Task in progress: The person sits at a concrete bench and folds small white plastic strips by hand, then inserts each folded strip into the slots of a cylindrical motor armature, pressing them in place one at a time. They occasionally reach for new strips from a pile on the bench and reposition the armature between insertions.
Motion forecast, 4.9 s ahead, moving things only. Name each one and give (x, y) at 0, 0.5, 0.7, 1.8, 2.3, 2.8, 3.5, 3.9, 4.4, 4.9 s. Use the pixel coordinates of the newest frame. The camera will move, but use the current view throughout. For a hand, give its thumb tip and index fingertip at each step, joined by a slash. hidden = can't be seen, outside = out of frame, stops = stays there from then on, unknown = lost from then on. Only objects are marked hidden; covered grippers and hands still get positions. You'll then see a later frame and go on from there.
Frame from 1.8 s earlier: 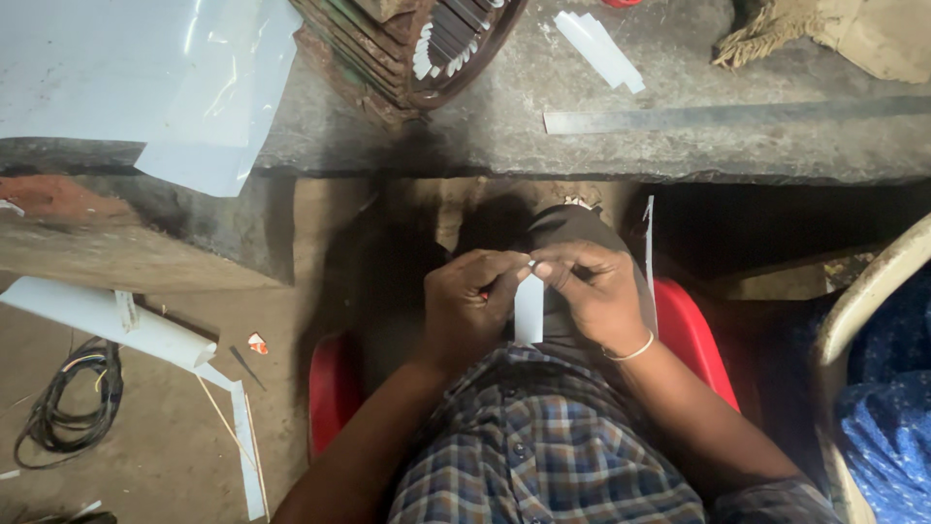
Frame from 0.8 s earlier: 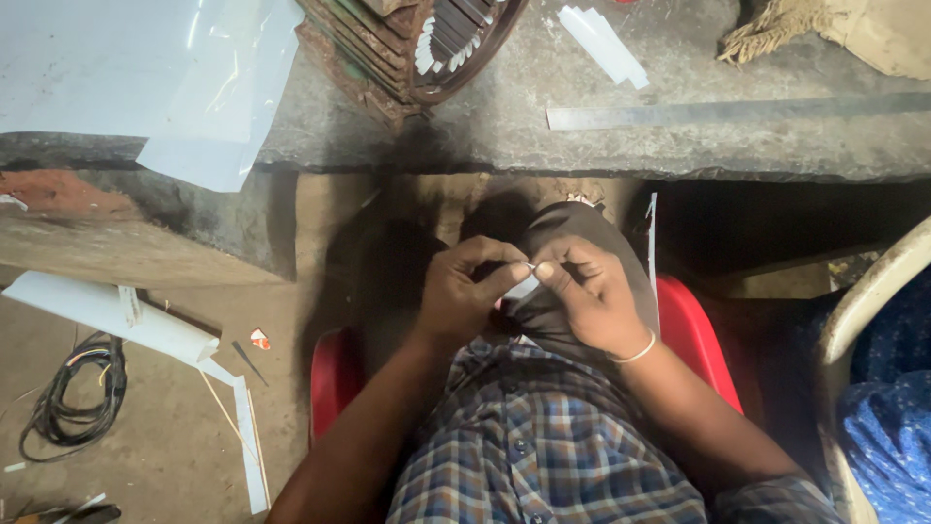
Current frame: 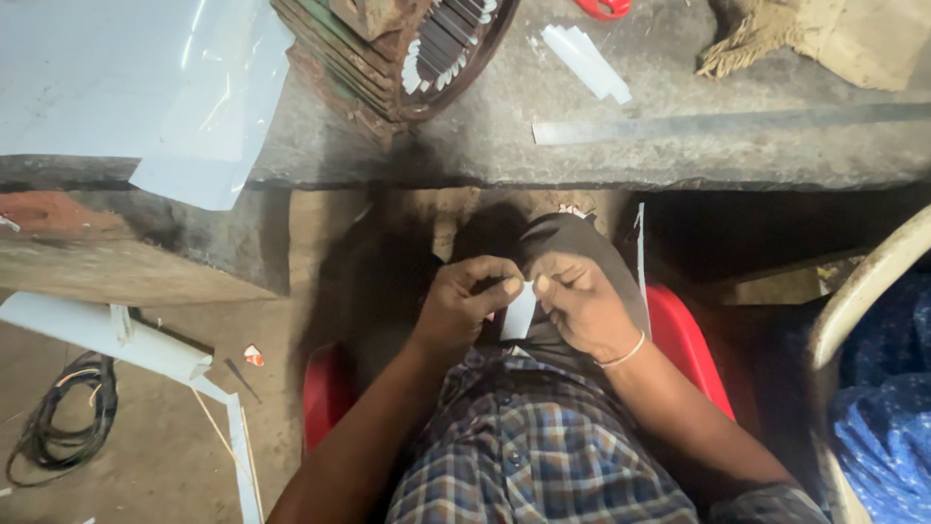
small white plastic strip: (518, 311) (520, 304) (523, 303) (529, 320) (525, 320) (526, 314) (514, 308) (517, 310) (515, 307) (482, 152)
left hand: (519, 286)/(523, 284) (520, 283)/(522, 283) (518, 282)/(520, 282) (522, 279)/(522, 267) (513, 278)/(519, 268) (521, 282)/(519, 273) (519, 286)/(522, 283) (521, 293)/(523, 290) (516, 298)/(514, 293) (523, 184)/(514, 181)
right hand: (539, 280)/(533, 286) (540, 269)/(534, 274) (541, 271)/(536, 277) (534, 284)/(535, 280) (536, 280)/(530, 273) (537, 275)/(536, 277) (537, 282)/(531, 284) (536, 288)/(533, 290) (525, 304)/(526, 302) (551, 152)/(546, 114)

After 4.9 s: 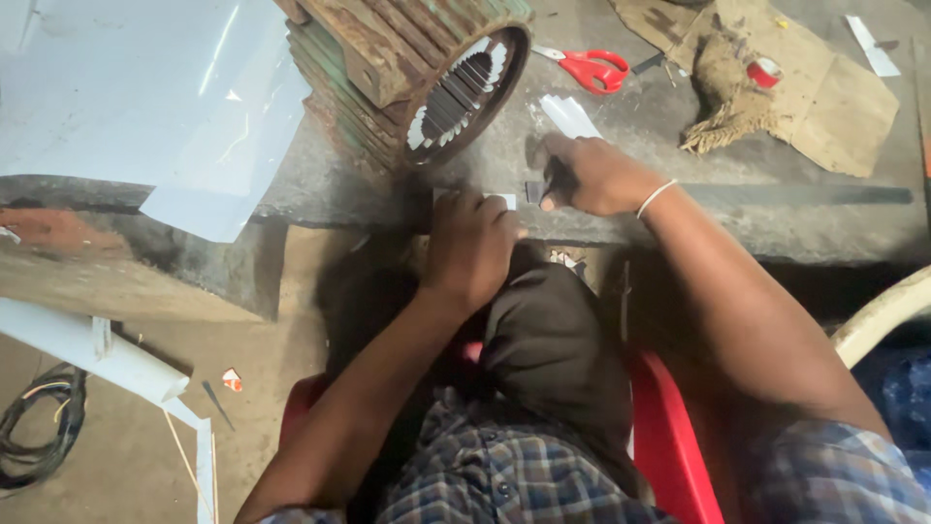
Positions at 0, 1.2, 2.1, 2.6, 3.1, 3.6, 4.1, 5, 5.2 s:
small white plastic strip: (483, 199) (501, 208) (521, 170) (515, 181) (509, 184) (508, 197) (498, 199) (498, 211) (492, 208)
long steel ruler: (723, 194) (713, 189) (749, 185) (730, 195) (733, 199) (747, 196) (736, 192) (703, 185) (708, 181)
left hand: (520, 232)/(511, 229) (527, 258)/(534, 221) (537, 225)/(531, 175) (527, 230)/(531, 187) (523, 230)/(527, 190) (498, 223)/(505, 219) (544, 267)/(538, 214) (525, 261)/(528, 222) (519, 256)/(525, 223)
right hand: (547, 203)/(545, 168) (547, 202)/(540, 180) (581, 196)/(577, 183) (565, 201)/(555, 180) (563, 216)/(553, 192) (578, 192)/(576, 172) (565, 203)/(561, 187) (541, 210)/(527, 187) (549, 238)/(531, 210)

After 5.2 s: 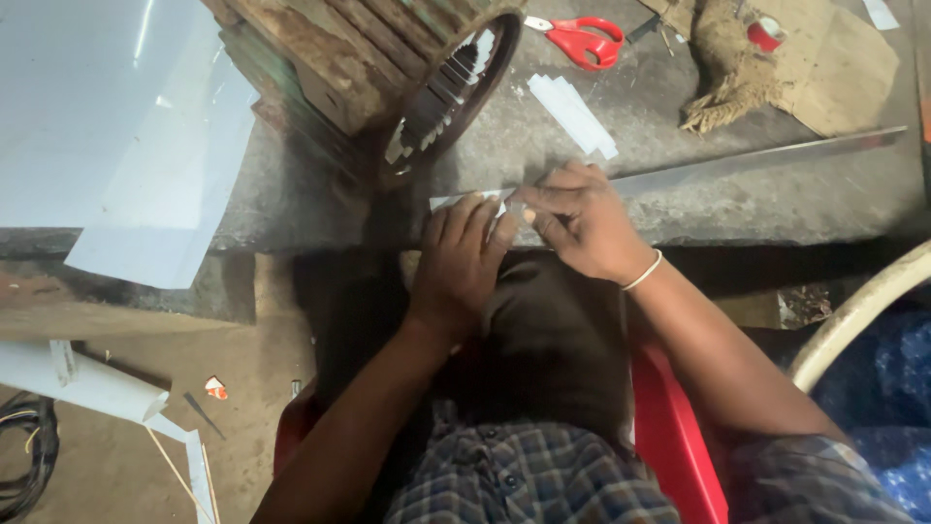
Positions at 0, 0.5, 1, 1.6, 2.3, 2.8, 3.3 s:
small white plastic strip: (474, 198) (484, 308) (509, 281) (476, 247) (479, 97) (473, 101) (483, 97)
long steel ruler: (713, 166) (723, 182) stops
left hand: (507, 248)/(511, 212) (478, 284)/(478, 276) (497, 288)/(489, 260) (460, 256)/(450, 225) (487, 272)/(493, 249) stops
right hand: (537, 224)/(516, 196) (508, 281)/(502, 265) (498, 303)/(496, 269) (463, 272)/(465, 234) (489, 99)/(499, 93) (481, 103)/(489, 94) (487, 132)/(503, 110)

